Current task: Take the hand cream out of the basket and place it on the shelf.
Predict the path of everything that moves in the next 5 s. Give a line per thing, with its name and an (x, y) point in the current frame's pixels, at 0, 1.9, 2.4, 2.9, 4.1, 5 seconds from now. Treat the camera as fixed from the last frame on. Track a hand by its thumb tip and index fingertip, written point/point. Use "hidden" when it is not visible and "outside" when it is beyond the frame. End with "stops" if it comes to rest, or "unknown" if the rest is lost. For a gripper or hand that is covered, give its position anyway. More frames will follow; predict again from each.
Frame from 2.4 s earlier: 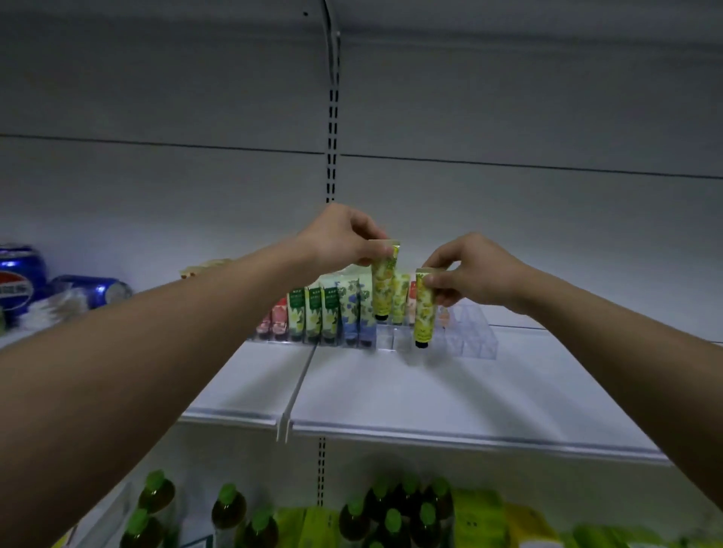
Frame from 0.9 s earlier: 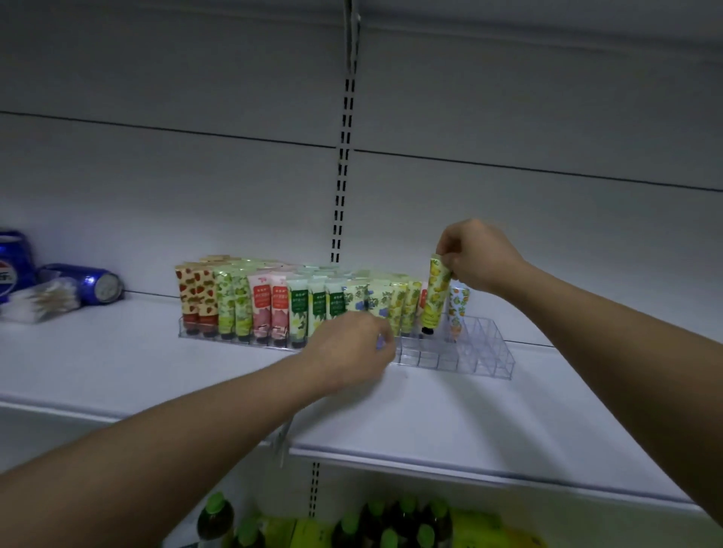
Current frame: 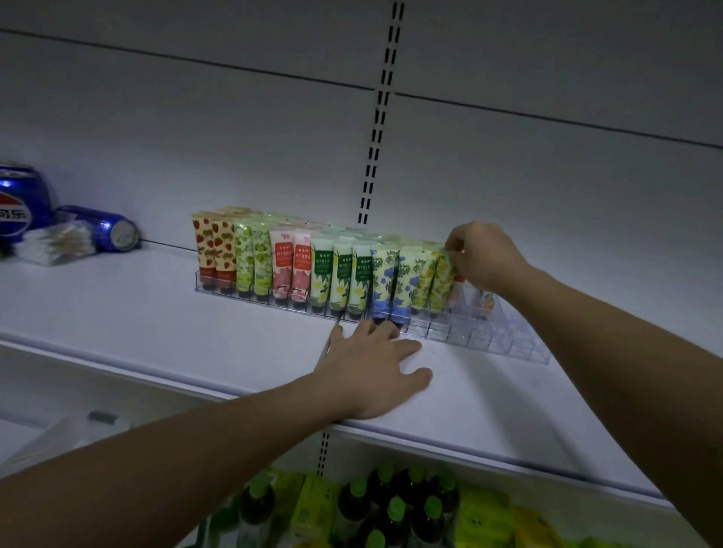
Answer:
yellow-green hand cream tube: hidden outside outside outside (390, 294) (428, 273)
yellow-green hand cream tube: hidden outside outside outside (476, 349) (481, 273)

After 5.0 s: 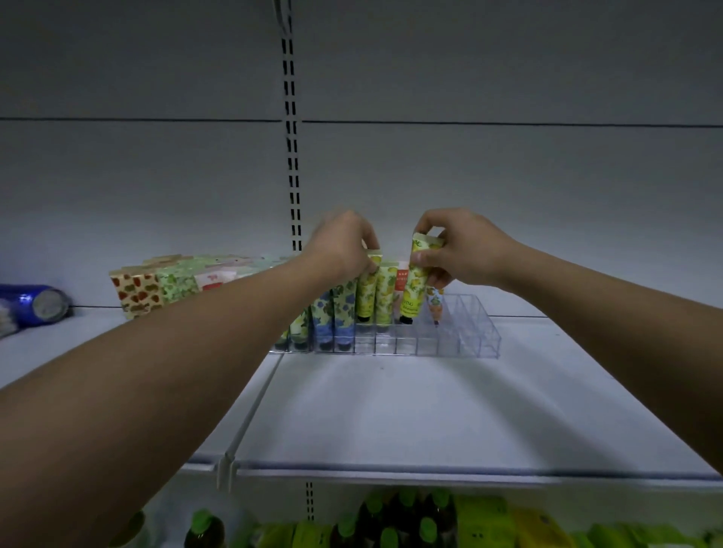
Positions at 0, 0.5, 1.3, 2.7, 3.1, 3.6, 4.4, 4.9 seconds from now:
yellow-green hand cream tube: (367, 288) (366, 306) stops
yellow-green hand cream tube: (416, 279) (414, 286) (389, 285) (386, 301) stops
left hand: (377, 266)/(376, 251) (372, 257)/(376, 241) (384, 395)/(370, 360) (286, 460)/(288, 445) outside outside outside outside
right hand: (412, 255)/(415, 243) (409, 263)/(411, 249) (395, 250)/(387, 255) (331, 429)/(355, 461) outside outside outside outside

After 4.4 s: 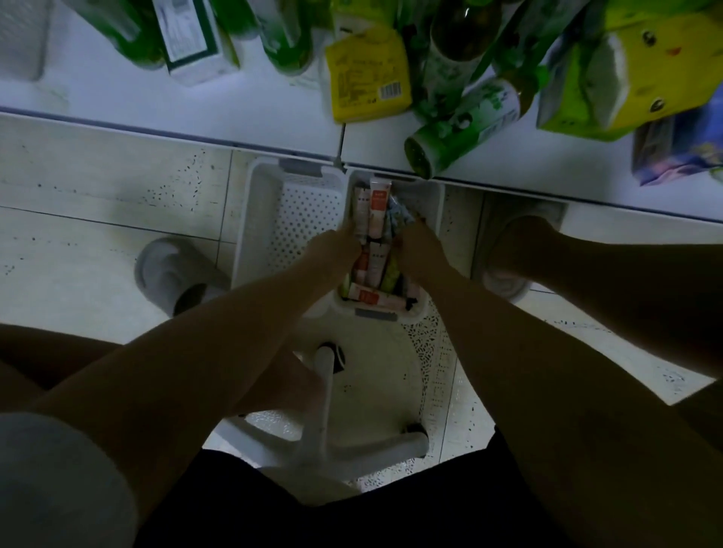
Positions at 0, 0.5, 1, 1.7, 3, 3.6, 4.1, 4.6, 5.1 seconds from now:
yellow-green hand cream tube: (346, 282) (364, 243) (362, 169) hidden hidden hidden hidden hidden hidden
yellow-green hand cream tube: (391, 272) (389, 277) (404, 223) hidden hidden hidden hidden hidden hidden
left hand: (352, 251)/(351, 250) (349, 228)/(348, 232) (344, 142)/(342, 145) unknown
right hand: (397, 242)/(396, 237) (397, 255)/(401, 263) (405, 194)/(411, 196) unknown

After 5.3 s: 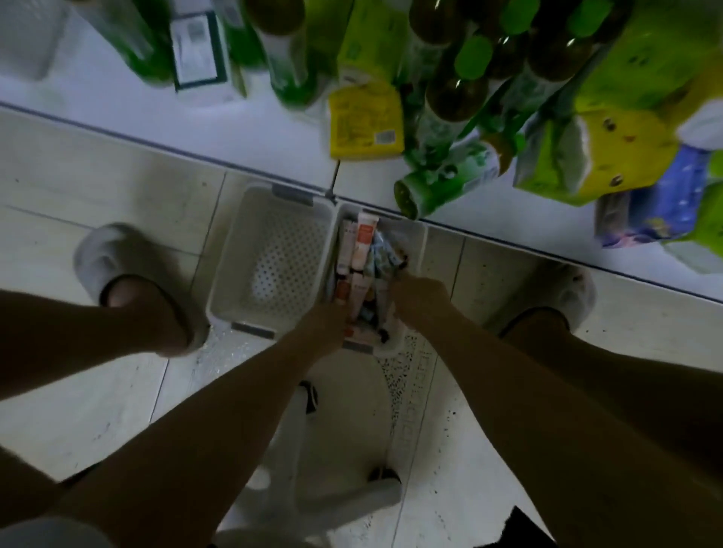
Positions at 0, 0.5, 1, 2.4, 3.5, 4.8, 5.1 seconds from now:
peach hand cream tube with red label: hidden (362, 314) (371, 212) (464, 294) (464, 301) hidden hidden
peach hand cream tube with red label: hidden (389, 308) (471, 189) (511, 278) (533, 288) hidden hidden

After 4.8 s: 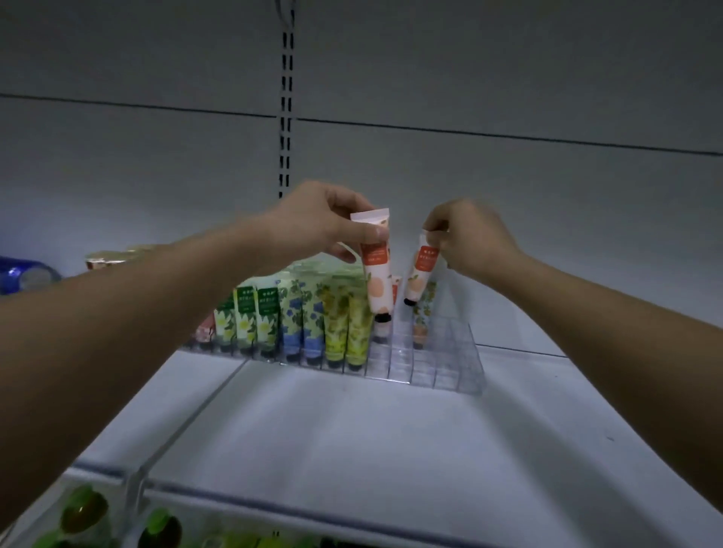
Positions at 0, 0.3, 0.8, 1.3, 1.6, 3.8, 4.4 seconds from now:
peach hand cream tube with red label: (376, 263) (377, 243) (392, 249) (394, 292) (391, 313) hidden hidden
peach hand cream tube with red label: (423, 268) (405, 288) (404, 304) stops
left hand: (380, 237)/(379, 230) (386, 222)/(384, 215) (395, 223)/(394, 211) (394, 261)/(393, 253) (390, 275)/(388, 277) outside outside
right hand: (432, 231)/(424, 231) (413, 254)/(402, 255) (412, 307)/(410, 319) (364, 439)/(363, 386) (362, 439)/(363, 385) outside outside

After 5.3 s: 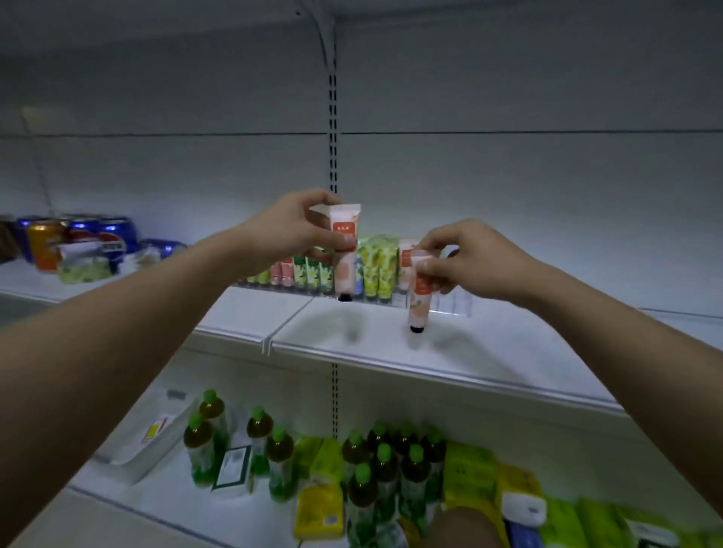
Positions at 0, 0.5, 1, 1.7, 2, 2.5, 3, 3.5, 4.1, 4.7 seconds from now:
peach hand cream tube with red label: (345, 251) (382, 247) (382, 245) (405, 247) (405, 253) (406, 267) (402, 276) hidden hidden hidden
peach hand cream tube with red label: (421, 292) (423, 245) (418, 266) (420, 267) (420, 267) (420, 267) (420, 267) hidden hidden hidden
left hand: (349, 245)/(351, 220) (385, 222)/(388, 220) (384, 224)/(387, 222) (404, 223)/(401, 219) (411, 230)/(410, 228) (410, 243)/(409, 236) (360, 291)/(360, 285) (256, 476)/(258, 483) outside outside
right hand: (418, 261)/(415, 264) (428, 219)/(423, 221) (421, 242)/(418, 237) (390, 331)/(394, 314) (392, 330)/(395, 313) (391, 330)/(396, 312) (393, 331)/(395, 323) (306, 488)/(304, 503) outside outside

